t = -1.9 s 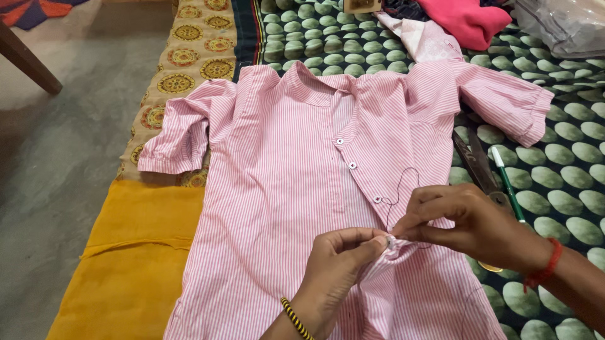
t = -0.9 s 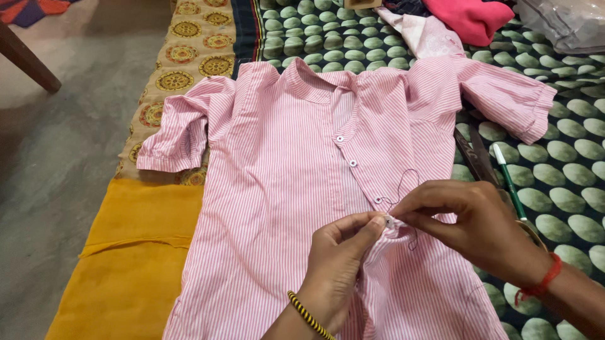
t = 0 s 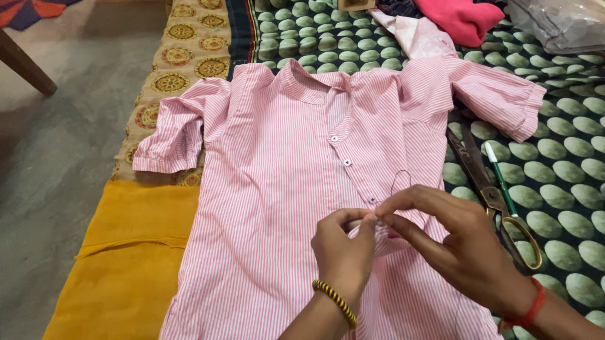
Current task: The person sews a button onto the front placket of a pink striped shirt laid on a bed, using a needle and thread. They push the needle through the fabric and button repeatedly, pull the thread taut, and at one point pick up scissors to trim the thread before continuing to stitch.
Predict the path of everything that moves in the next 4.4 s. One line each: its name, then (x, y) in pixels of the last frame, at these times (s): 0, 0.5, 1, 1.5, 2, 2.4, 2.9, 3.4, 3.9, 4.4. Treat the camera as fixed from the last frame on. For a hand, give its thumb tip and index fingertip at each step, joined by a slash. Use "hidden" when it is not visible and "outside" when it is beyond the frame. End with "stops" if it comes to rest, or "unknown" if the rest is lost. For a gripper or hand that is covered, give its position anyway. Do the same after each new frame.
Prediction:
needle with dark thread: (379, 216) (451, 166) (376, 212) (378, 214) (449, 198) (411, 230) (372, 213) (385, 211) (378, 215) (371, 222)
left hand: (370, 215)/(369, 218) (354, 214)/(356, 219) (354, 210)/(354, 212) (360, 211)/(361, 215) (314, 214)/(312, 219) (336, 211)/(338, 217) (356, 214)/(354, 221) (357, 212)/(362, 223) (363, 223)/(361, 222) (365, 222)/(360, 219)
right hand: (389, 225)/(382, 209) (460, 171)/(462, 163) (376, 225)/(376, 202) (383, 198)/(392, 232) (475, 179)/(492, 194) (421, 197)/(440, 179) (372, 205)/(380, 234) (394, 204)/(411, 225) (407, 209)/(394, 208) (379, 230)/(376, 218)

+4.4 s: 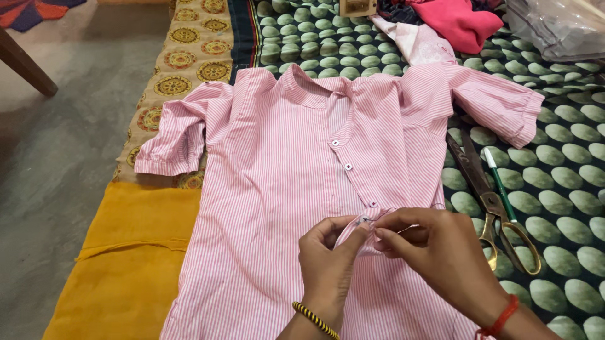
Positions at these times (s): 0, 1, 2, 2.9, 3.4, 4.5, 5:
needle with dark thread: (372, 226) (371, 226) (370, 231) (367, 224) (370, 215) (418, 209) (384, 214)
left hand: (366, 226)/(360, 223) (362, 228)/(355, 223) (364, 233)/(357, 227) (359, 222)/(356, 215) (365, 222)/(362, 213) (347, 228)/(351, 217) (350, 226)/(354, 215)
right hand: (379, 234)/(376, 222) (376, 234)/(376, 220) (372, 238)/(372, 224) (374, 234)/(368, 215) (374, 222)/(373, 205) (432, 179)/(434, 168) (388, 207)/(381, 214)

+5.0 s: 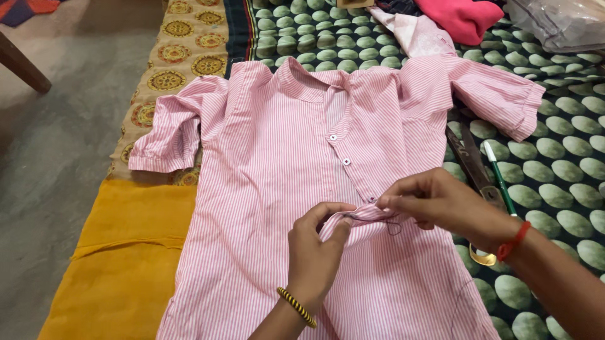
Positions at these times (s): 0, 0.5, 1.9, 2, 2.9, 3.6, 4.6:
needle with dark thread: (383, 210) (438, 181) (406, 191) (408, 191) (402, 195) (393, 215) (389, 212)
left hand: (348, 221)/(352, 211) (350, 221)/(352, 210) (369, 236)/(373, 234) (367, 236)/(371, 233) (372, 234)/(380, 228) (373, 248)/(385, 240) (379, 238)/(384, 231)
right hand: (387, 203)/(380, 210) (460, 158)/(498, 187) (413, 164)/(437, 189) (419, 164)/(442, 186) (401, 173)/(436, 203) (381, 200)/(393, 232) (385, 187)/(406, 211)

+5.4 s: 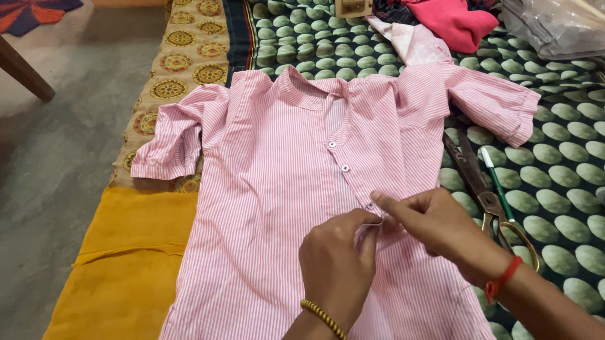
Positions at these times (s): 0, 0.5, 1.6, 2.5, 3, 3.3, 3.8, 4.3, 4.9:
needle with dark thread: (386, 217) (386, 208) (376, 225) (393, 224) (393, 232) (392, 235) (391, 231) (387, 220) (378, 222)
left hand: (372, 230)/(372, 224) (382, 246)/(369, 229) (370, 223)/(363, 225) (387, 243)/(384, 229) (387, 241)/(380, 228) (388, 243)/(381, 230) (387, 234)/(382, 223) (378, 224)/(381, 217) (371, 221)/(374, 215)
right hand: (381, 199)/(394, 235) (393, 214)/(407, 229) (382, 240)/(373, 224) (408, 256)/(402, 233) (409, 257)/(403, 240) (402, 253)/(398, 246) (402, 246)/(394, 242) (398, 234)/(388, 230) (393, 235)/(392, 223)

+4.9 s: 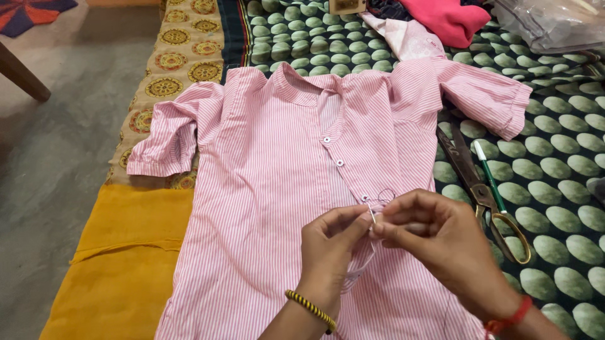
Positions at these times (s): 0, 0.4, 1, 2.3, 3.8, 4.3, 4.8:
needle with dark thread: (372, 215) (374, 218) (389, 207) (382, 201) (370, 216) (378, 215) (393, 208)
left hand: (365, 215)/(369, 209) (367, 214)/(373, 208) (375, 213)/(378, 207) (377, 225)/(382, 217) (362, 208)/(367, 210) (369, 212)/(375, 215) (383, 229)/(384, 231)
right hand: (387, 228)/(386, 217) (380, 229)/(381, 219) (398, 219)/(391, 190) (395, 199)/(392, 195) (372, 224)/(367, 226) (386, 217)/(379, 206) (417, 183)/(408, 188)

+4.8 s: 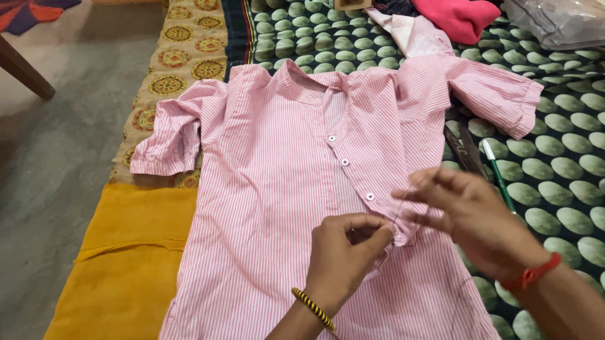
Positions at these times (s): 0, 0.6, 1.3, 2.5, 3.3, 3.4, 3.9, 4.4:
needle with dark thread: (399, 208) (377, 223) (421, 180) (386, 239) (388, 210) (393, 214) (392, 212) (391, 218)
left hand: (389, 230)/(390, 231) (376, 226)/(377, 228) (379, 230)/(379, 232) (380, 232)/(384, 234) (381, 230)/(385, 233) (384, 234)/(390, 240) (380, 229)/(396, 232) (393, 273)/(383, 268)
right hand: (425, 183)/(415, 188) (386, 224)/(377, 218) (434, 167)/(435, 164) (374, 214)/(388, 236) (375, 210)/(389, 231) (376, 204)/(403, 231) (397, 179)/(421, 209) (392, 220)/(404, 233)

